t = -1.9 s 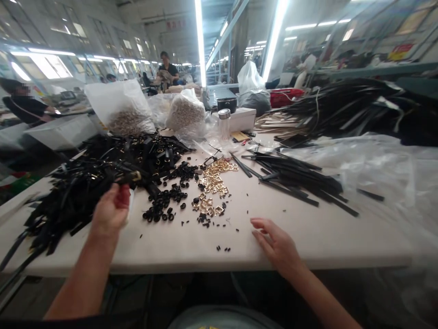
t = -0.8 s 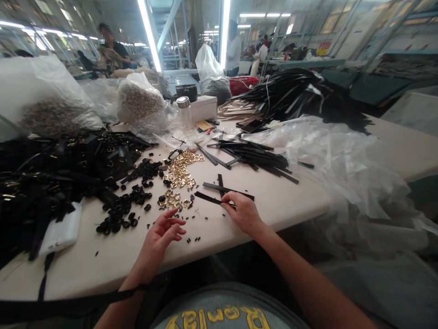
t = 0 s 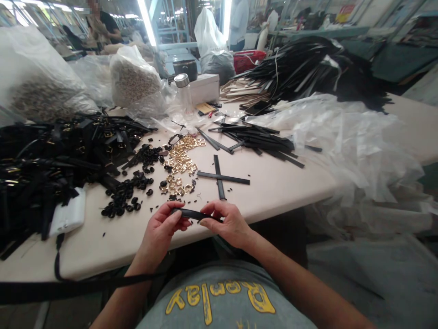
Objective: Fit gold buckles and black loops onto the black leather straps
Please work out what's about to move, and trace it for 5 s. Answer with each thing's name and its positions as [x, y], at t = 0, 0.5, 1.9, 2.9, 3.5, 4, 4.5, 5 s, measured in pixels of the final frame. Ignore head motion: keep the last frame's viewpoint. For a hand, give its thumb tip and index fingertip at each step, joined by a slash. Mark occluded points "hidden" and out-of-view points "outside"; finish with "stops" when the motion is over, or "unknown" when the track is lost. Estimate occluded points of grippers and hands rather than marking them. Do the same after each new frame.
black leather strap: [197, 216] [196, 224] [208, 236] [216, 288] [212, 296] [214, 287] [211, 275] [215, 262]
left hand: [181, 211]/[182, 206] [182, 223]/[181, 218] [191, 236]/[200, 246] [209, 298]/[211, 298] [192, 294]/[192, 289] [202, 301]/[200, 291] [196, 281]/[196, 280] [167, 214]/[169, 212]
right hand: [201, 222]/[202, 217] [198, 229]/[197, 224] [210, 243]/[207, 233] [213, 295]/[215, 290] [218, 306]/[220, 300] [223, 289]/[221, 287] [215, 281]/[211, 273] [215, 265]/[216, 269]

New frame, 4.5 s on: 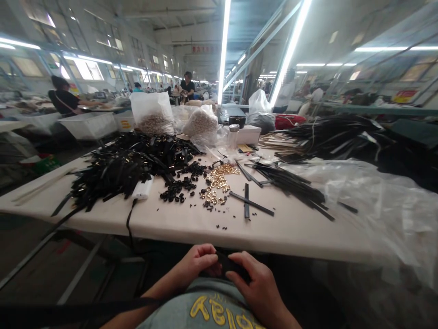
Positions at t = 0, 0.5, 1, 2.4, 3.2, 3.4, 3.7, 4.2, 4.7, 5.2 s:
black leather strap: [229, 263] [232, 260] [240, 259] [239, 251] [237, 252] [235, 249] [231, 249] stops
small black loop: hidden hidden [204, 190] [236, 249] [231, 248] [230, 246] [228, 246] hidden hidden hidden
left hand: [219, 258]/[216, 263] [208, 207]/[207, 208] [205, 194]/[203, 193] [237, 253]/[233, 244] [230, 245]/[227, 248] [228, 242]/[223, 246] [229, 243]/[223, 249] [210, 212]/[208, 214] [205, 197]/[204, 197] [206, 197]/[203, 197]
right hand: [230, 272]/[228, 263] [231, 262]/[231, 266] [237, 260]/[235, 261] [243, 255]/[243, 261] [236, 257]/[236, 264] [236, 255]/[232, 250] [232, 254]/[231, 248] [235, 254]/[233, 256] stops

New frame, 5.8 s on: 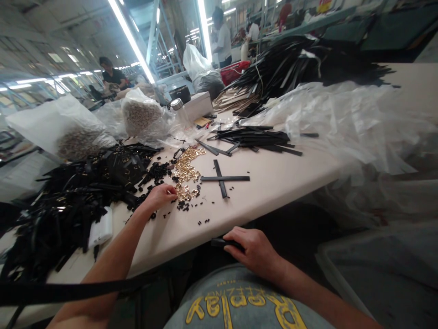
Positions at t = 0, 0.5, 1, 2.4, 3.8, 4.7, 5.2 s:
black leather strap: [224, 243] [224, 243] [224, 220] [226, 228] [219, 237] [225, 236] [219, 232]
gold buckle: hidden [178, 194] [188, 207] [218, 224] [213, 237] [219, 232] [208, 229]
left hand: [177, 197]/[175, 197] [179, 197]/[176, 196] [187, 206]/[185, 208] [217, 229]/[214, 218] [214, 238]/[214, 225] [219, 241]/[215, 235] [208, 229]/[203, 226]
right hand: [228, 247]/[226, 244] [227, 248]/[225, 244] [224, 225]/[222, 221] [224, 230]/[220, 226] [221, 243]/[219, 247] [220, 239]/[227, 247] [226, 236]/[225, 241]

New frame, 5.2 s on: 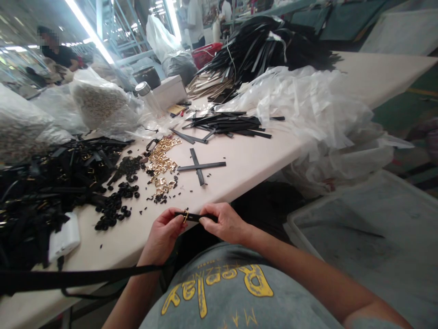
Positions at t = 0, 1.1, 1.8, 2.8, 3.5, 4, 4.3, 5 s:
black leather strap: [196, 218] [195, 218] [191, 225] [184, 184] [186, 193] [180, 192] [181, 193] [179, 201]
gold buckle: [185, 217] [191, 221] [187, 226] [188, 209] hidden hidden hidden hidden
small black loop: hidden hidden hidden hidden [139, 193] [180, 207] [181, 207] [184, 215]
left hand: [184, 216]/[180, 215] [187, 221]/[188, 216] [190, 226]/[188, 224] [185, 211]/[188, 213] [144, 195]/[143, 194] [180, 206]/[179, 204] [179, 207]/[178, 205] [182, 212]/[181, 215]
right hand: [203, 220]/[203, 225] [197, 221]/[200, 224] [196, 224]/[201, 225] [184, 205]/[184, 207] [189, 208]/[193, 211] [188, 210]/[190, 215] [188, 210]/[191, 215] [189, 220]/[195, 222]

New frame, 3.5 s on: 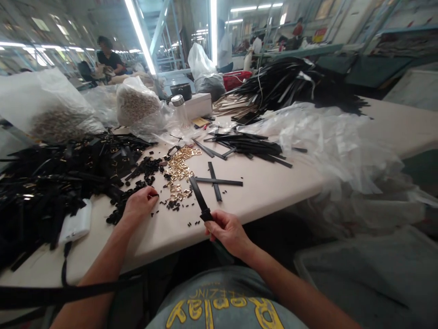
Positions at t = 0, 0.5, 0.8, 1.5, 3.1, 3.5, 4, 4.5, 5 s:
black leather strap: [203, 207] [198, 205] [199, 205] [194, 213] [181, 229] [184, 225] [164, 220] hidden hidden
black leather strap: [220, 181] [220, 181] [220, 181] [220, 181] [220, 181] [220, 181] [220, 181] [220, 181] [210, 183]
gold buckle: hidden hidden hidden hidden hidden [203, 235] [186, 229] hidden hidden
small black loop: [155, 196] [196, 220] [197, 220] [198, 230] [197, 236] hidden hidden hidden hidden
left hand: [159, 198]/[158, 197] [197, 219]/[195, 217] [195, 219]/[194, 217] [197, 225]/[194, 228] [196, 239]/[194, 229] [198, 231]/[202, 226] [169, 219]/[176, 217] [68, 211]/[70, 205] [145, 233]/[150, 223]
right hand: [205, 223]/[208, 228] [203, 225]/[204, 230] [203, 225]/[204, 231] [202, 235]/[207, 239] [203, 241]/[202, 247] [204, 233]/[207, 244] unknown

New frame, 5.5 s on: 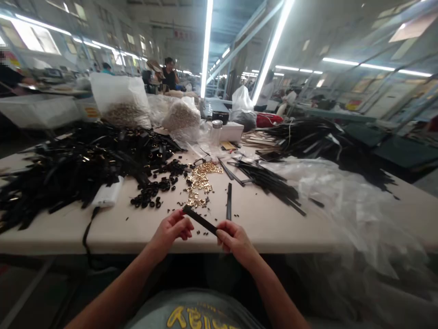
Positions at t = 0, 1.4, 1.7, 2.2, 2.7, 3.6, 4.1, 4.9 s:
black leather strap: [203, 222] [211, 253] [215, 245] [223, 243] [222, 242] [221, 233] [216, 231] [215, 244]
small black loop: hidden hidden hidden hidden hidden [191, 213] [203, 226] [208, 242]
left hand: [189, 219]/[190, 215] [206, 253]/[210, 251] [202, 247]/[205, 250] [212, 239]/[209, 248] [196, 225]/[194, 230] [192, 217]/[187, 214] [204, 226]/[199, 230] [207, 241]/[204, 241]
right hand: [216, 229]/[217, 233] [209, 254]/[210, 259] [216, 248]/[216, 253] [219, 246]/[219, 241] [222, 243]/[220, 248] [219, 233]/[216, 237] [216, 230]/[214, 234] [212, 245]/[211, 233]

